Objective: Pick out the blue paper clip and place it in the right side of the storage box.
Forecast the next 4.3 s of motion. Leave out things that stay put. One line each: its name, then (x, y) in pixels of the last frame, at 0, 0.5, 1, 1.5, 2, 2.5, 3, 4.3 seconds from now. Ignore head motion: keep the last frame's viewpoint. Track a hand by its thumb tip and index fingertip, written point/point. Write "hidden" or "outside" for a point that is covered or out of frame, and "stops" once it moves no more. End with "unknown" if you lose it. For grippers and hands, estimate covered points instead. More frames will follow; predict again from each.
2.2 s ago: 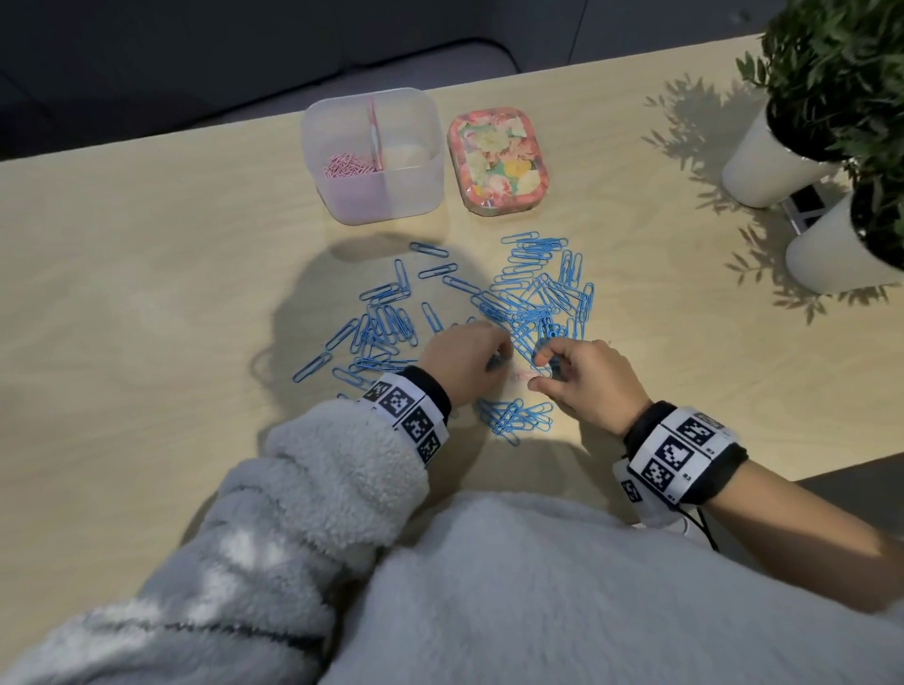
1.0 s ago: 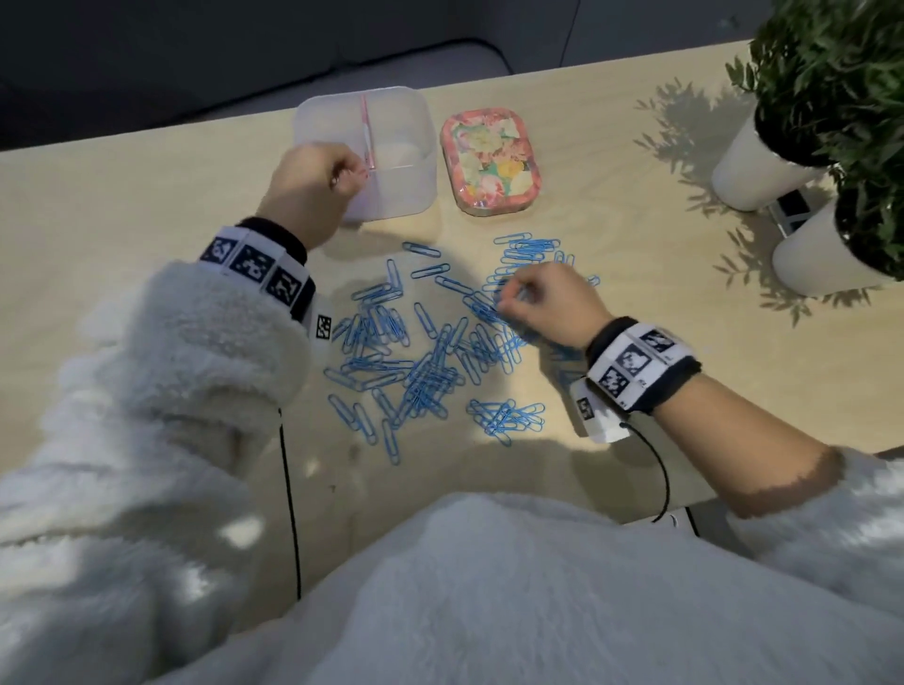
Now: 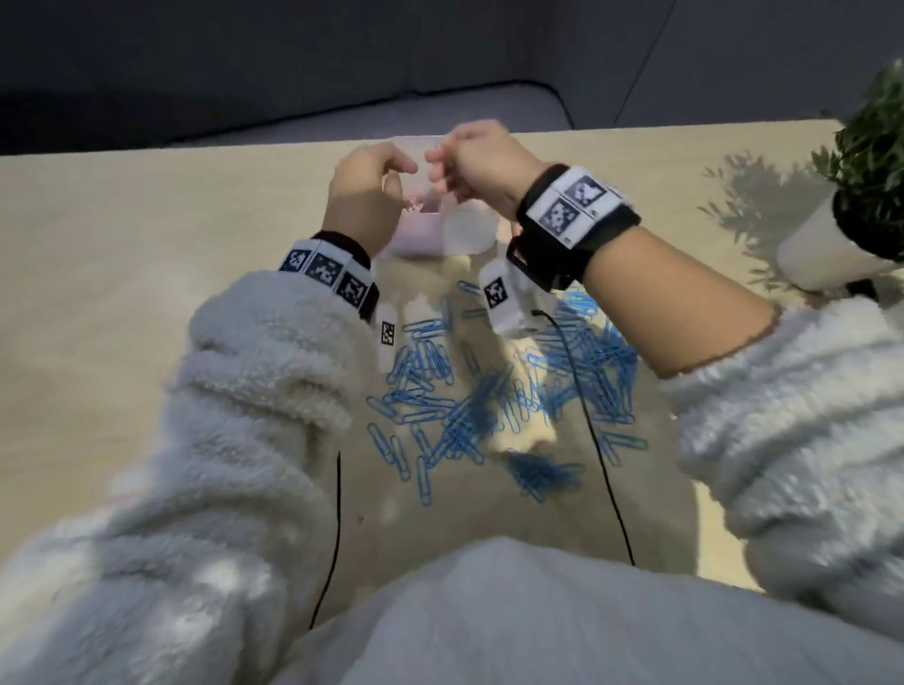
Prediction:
bunch of blue paper clips: hidden hidden hidden (519, 388) (494, 392) (497, 177) (470, 201) (470, 201)
left hand: (385, 180)/(410, 172) (364, 397)/(351, 376) (416, 477)/(397, 410) (464, 469)/(453, 383) (458, 405)/(461, 391) (459, 390)/(465, 380) (454, 197)/(457, 187) (400, 389)/(412, 342)
right hand: (453, 160)/(436, 164) (451, 416)/(452, 390) (539, 472)/(538, 431) (506, 435)/(508, 360) (505, 389)/(489, 376) (491, 176)/(490, 169) (506, 164)/(479, 161) (429, 389)/(442, 335)

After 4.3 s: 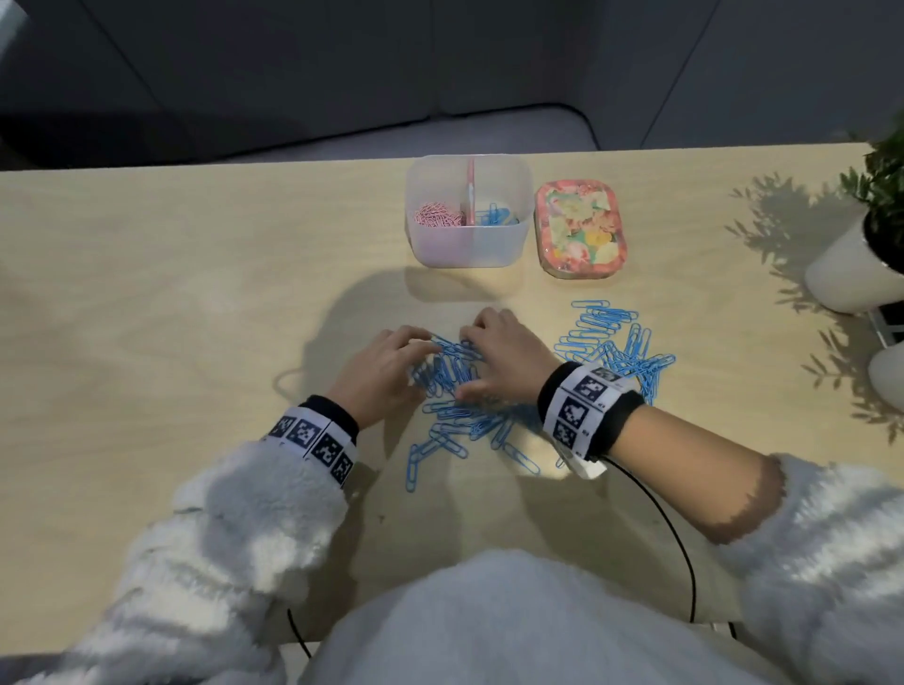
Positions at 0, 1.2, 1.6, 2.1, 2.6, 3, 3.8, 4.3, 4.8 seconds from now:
bunch of blue paper clips: (455, 367) (506, 169) hidden hidden hidden hidden hidden hidden hidden
small bunch of blue paper clips: (427, 373) (471, 303) (498, 202) hidden hidden hidden hidden hidden hidden
bunch of blue paper clips: hidden hidden hidden hidden hidden (594, 367) (566, 270) hidden hidden
left hand: (426, 392)/(438, 348) (461, 303)/(458, 298) (498, 205)/(490, 202) (526, 282)/(519, 278) (508, 368)/(515, 351) (530, 370)/(546, 341) (495, 355)/(509, 346) (467, 240)/(477, 233) (514, 217)/(524, 216)
right hand: (453, 394)/(467, 343) (499, 182)/(511, 179) (552, 167)/(527, 175) (653, 315)/(650, 315) (592, 350)/(571, 333) (563, 381)/(586, 365) (558, 280)/(565, 274) (510, 181)/(507, 173) (606, 327)/(602, 312)

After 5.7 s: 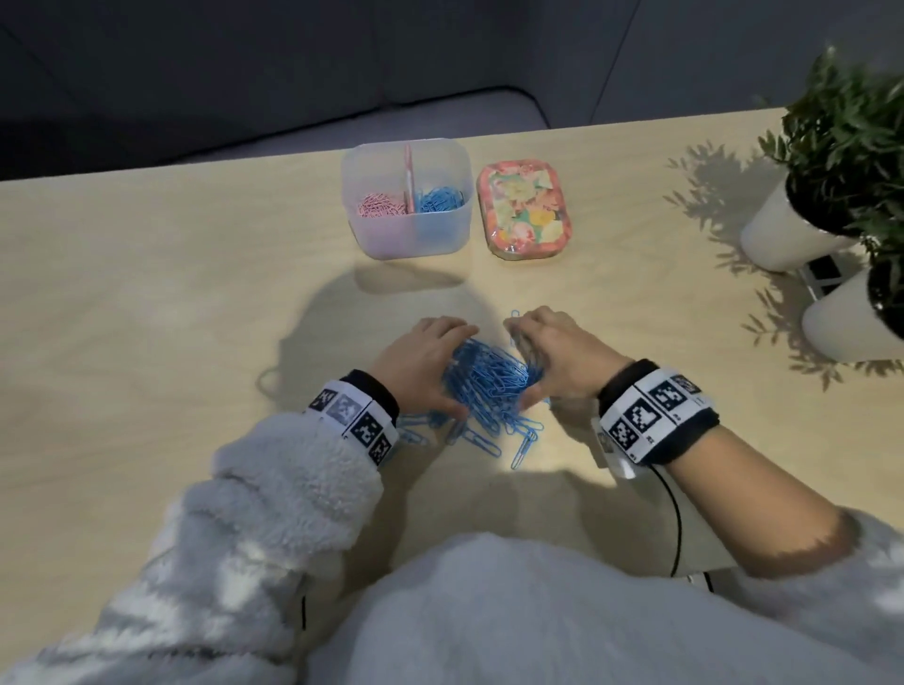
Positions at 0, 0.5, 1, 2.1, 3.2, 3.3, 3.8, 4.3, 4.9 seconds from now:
bunch of blue paper clips: hidden (497, 359) (495, 215) hidden hidden hidden hidden hidden hidden
bunch of blue paper clips: hidden hidden hidden hidden (492, 375) (489, 373) (515, 337) (443, 173) hidden
small bunch of blue paper clips: hidden hidden hidden hidden (465, 368) (464, 368) (434, 354) (435, 300) hidden
left hand: (468, 412)/(472, 327) (453, 358)/(463, 347) (444, 349)/(450, 346) (449, 177)/(448, 190) (465, 375)/(465, 354) (462, 368)/(460, 352) (437, 363)/(432, 348) (429, 303)/(427, 297) (449, 181)/(435, 178)
right hand: (516, 412)/(511, 335) (507, 360)/(494, 353) (496, 218)/(491, 198) (532, 272)/(522, 276) (491, 384)/(492, 361) (495, 377)/(491, 362) (497, 311)/(500, 309) (441, 156)/(432, 157) (543, 269)/(525, 270)

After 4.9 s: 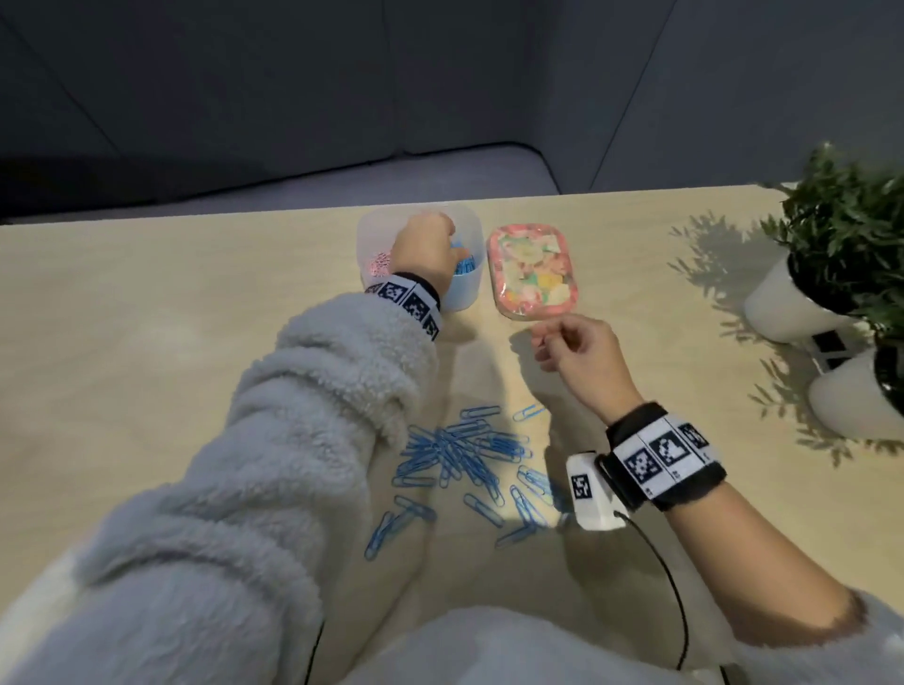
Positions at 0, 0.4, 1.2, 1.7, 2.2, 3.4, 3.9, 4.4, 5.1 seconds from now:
bunch of blue paper clips: hidden hidden (497, 456) (500, 448) (480, 257) hidden hidden hidden hidden
bunch of blue paper clips: hidden hidden hidden hidden hidden hidden (520, 470) (514, 466) (502, 358)
left hand: (461, 246)/(447, 242) (489, 439)/(472, 383) (474, 474)/(481, 419) (464, 448)/(467, 434) (454, 434)/(454, 424) (472, 350)/(479, 343) (486, 467)/(492, 451) (487, 469)/(491, 443) (458, 442)/(468, 439)
right hand: (550, 335)/(533, 337) (541, 556)/(560, 437) (488, 500)/(495, 422) (502, 452)/(496, 444) (481, 270)/(489, 272) (542, 509)/(546, 466) (512, 487)/(510, 452) (506, 478)/(499, 460) (507, 363)/(514, 363)

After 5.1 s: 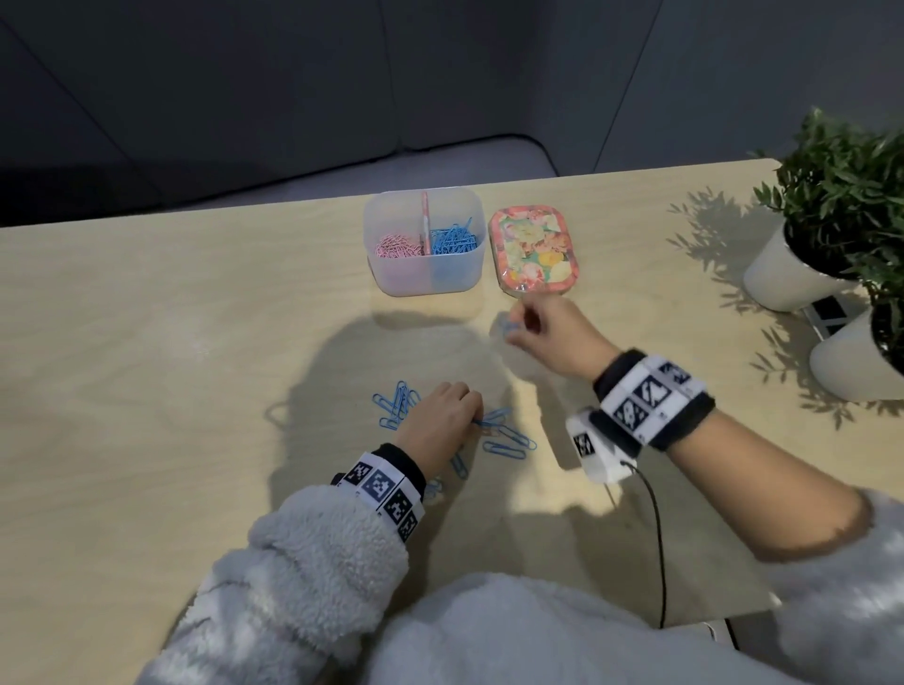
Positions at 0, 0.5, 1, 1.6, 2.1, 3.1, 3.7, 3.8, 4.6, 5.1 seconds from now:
small bunch of blue paper clips: hidden hidden hidden hidden hidden (458, 448) (455, 219) (451, 221) hidden hidden
left hand: (466, 414)/(476, 411) (470, 384)/(467, 379) (451, 234)/(443, 238) (449, 475)/(442, 415) (427, 479)/(403, 434) (418, 455)/(422, 445) (414, 455)/(421, 445) (423, 435)/(427, 432) (444, 217)/(449, 226) (445, 460)/(396, 453)
right hand: (510, 335)/(517, 333) (445, 216)/(457, 228) (504, 322)/(502, 343) (510, 455)/(512, 438) (459, 470)/(486, 420) (471, 449)/(461, 448) (457, 227)/(460, 221) (455, 217)/(453, 214) (511, 382)/(496, 388) (438, 485)/(462, 431)

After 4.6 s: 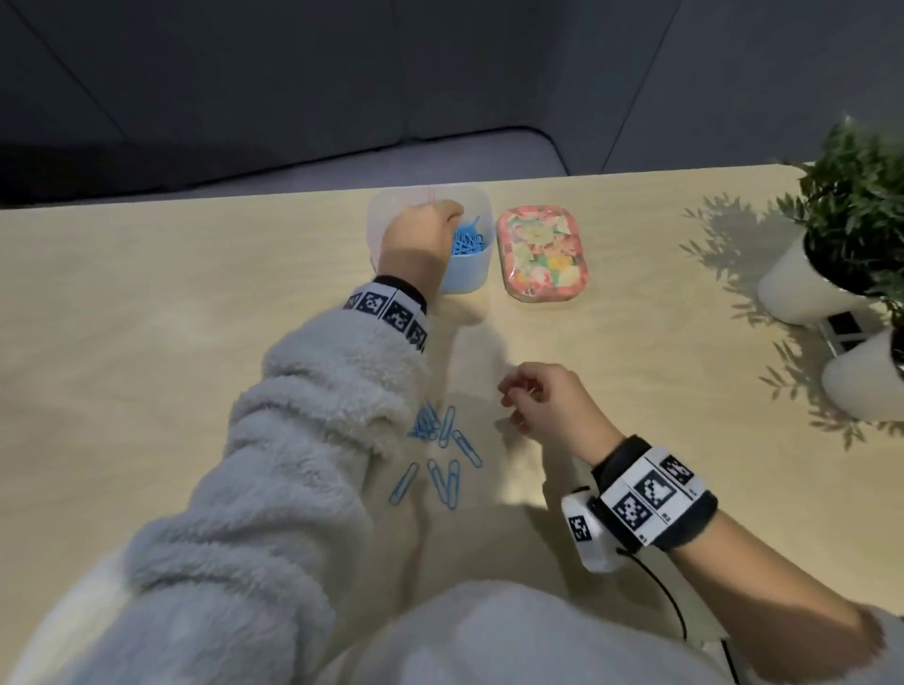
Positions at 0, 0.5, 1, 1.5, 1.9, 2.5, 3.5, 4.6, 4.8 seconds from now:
small bunch of blue paper clips: hidden (454, 473) (459, 473) (498, 414) hidden hidden hidden hidden hidden
small bunch of blue paper clips: hidden (411, 471) (418, 469) (404, 462) (393, 446) hidden hidden hidden hidden
left hand: (452, 218)/(457, 228) (444, 469)/(394, 460) (411, 466)/(404, 460) (396, 459)/(393, 452) (381, 447)/(384, 442) (397, 389)/(376, 400) (444, 233)/(440, 243) (411, 436)/(408, 412) (408, 432)/(407, 425)
right hand: (515, 392)/(500, 398) (436, 495)/(462, 440) (478, 467)/(469, 470) (489, 386)/(482, 397) (447, 439)/(456, 431) (414, 421)/(437, 421) (486, 203)/(476, 222) (469, 463)/(467, 436) (481, 455)/(474, 447)

